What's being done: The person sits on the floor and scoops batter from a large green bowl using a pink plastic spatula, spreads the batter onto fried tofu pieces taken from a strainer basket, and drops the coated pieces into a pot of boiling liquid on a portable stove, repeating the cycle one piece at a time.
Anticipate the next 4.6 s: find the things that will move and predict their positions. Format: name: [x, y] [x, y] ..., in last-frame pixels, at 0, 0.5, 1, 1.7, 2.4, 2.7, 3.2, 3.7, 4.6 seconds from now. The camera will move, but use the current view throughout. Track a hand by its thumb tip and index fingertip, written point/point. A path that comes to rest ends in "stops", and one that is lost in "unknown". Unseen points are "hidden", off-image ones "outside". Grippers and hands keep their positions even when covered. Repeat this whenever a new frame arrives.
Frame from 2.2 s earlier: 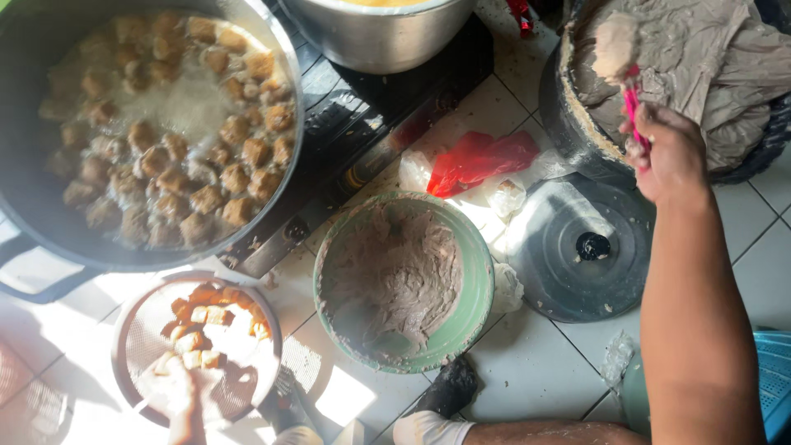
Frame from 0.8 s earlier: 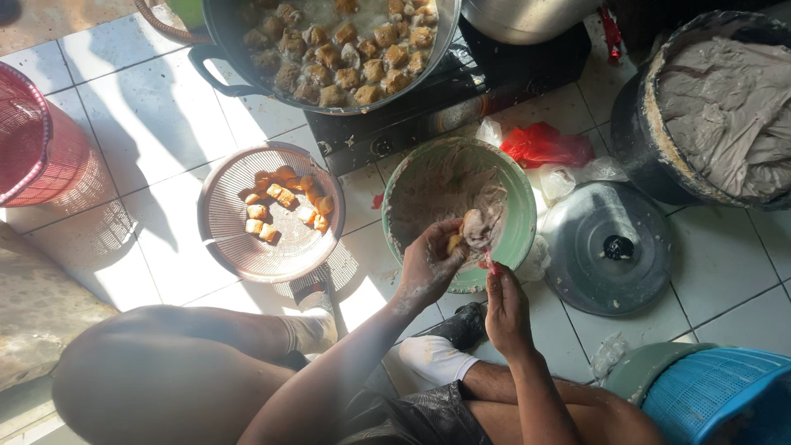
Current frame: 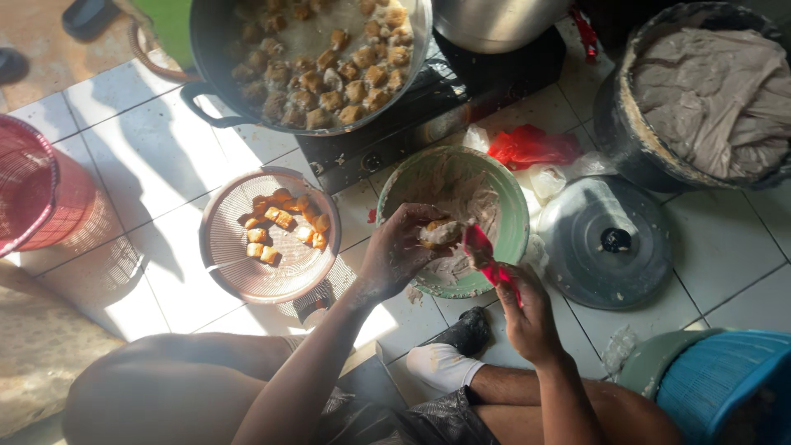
pink plastic spatula: [488, 266] [463, 276] [523, 263] [500, 252] [467, 259] [470, 260] [484, 269] [475, 266] [487, 267]
fried tofu piece: [438, 232] [434, 229] [327, 170] hidden hidden hidden hidden hidden hidden
fried tofu piece: hidden hidden hidden hidden hidden hidden hidden [318, 217] [452, 282]
left hand: [443, 253]/[438, 217] [447, 252]/[428, 207] [354, 172]/[330, 137] [366, 180]/[356, 140] [321, 256]/[296, 236] [313, 260]/[290, 242] [319, 248]/[299, 231] [327, 219]/[312, 195] [455, 284]/[452, 274]
right hand: [500, 282]/[492, 267] [476, 287]/[456, 294] [529, 276]/[512, 279] [503, 267]/[485, 271] [469, 276]/[458, 282] [474, 278]/[462, 282] [483, 281]/[473, 285] [474, 278]/[464, 282] [470, 286]/[468, 281]

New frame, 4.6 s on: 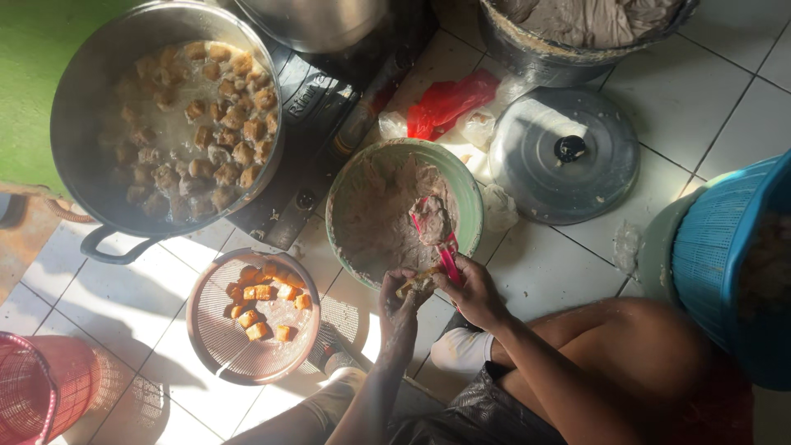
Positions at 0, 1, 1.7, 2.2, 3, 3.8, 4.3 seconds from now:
pink plastic spatula: [444, 250] [439, 260] [440, 267] [444, 272] [404, 271] [395, 268] [401, 275]
fried tofu piece: [415, 283] [412, 262] [385, 265] [369, 264] [339, 269] [343, 274] [344, 279]
left hand: [418, 284]/[412, 275] [392, 277]/[421, 244] [401, 285]/[380, 239] [383, 278]/[360, 254] [359, 277]/[338, 254] [360, 282]/[338, 256] [361, 289]/[336, 262]
right hand: [435, 276]/[434, 271] [451, 273]/[446, 267] [456, 277]/[451, 269] [461, 283]/[452, 275] [418, 272]/[419, 272] [419, 275]/[413, 256] [424, 282]/[417, 264]

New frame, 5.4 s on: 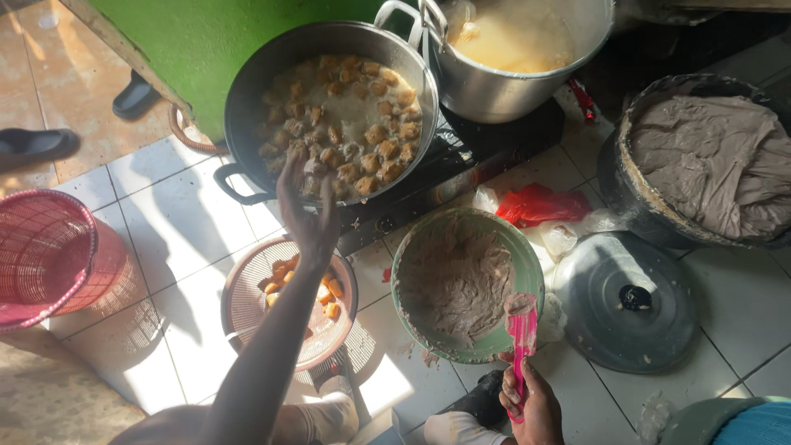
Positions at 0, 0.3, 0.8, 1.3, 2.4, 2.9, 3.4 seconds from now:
pink plastic spatula: [520, 342] [514, 345] [686, 250] [682, 178] [762, 233] [522, 307] [513, 331]
fried tofu piece: [305, 331] [305, 331] [305, 331] [305, 331] hidden [353, 306] [384, 308]
left hand: [328, 180]/[296, 155] [327, 299]/[301, 286] [338, 335]/[313, 317] [331, 336]/[307, 325] [341, 335]/[321, 334] [367, 284]/[355, 292] [394, 286]/[391, 296]
right hand: [526, 361]/[502, 356] [519, 360]/[497, 352] [672, 266]/[673, 258] [699, 187]/[703, 178] [762, 247]/[743, 241] [544, 321]/[545, 314] [546, 342]/[535, 335]

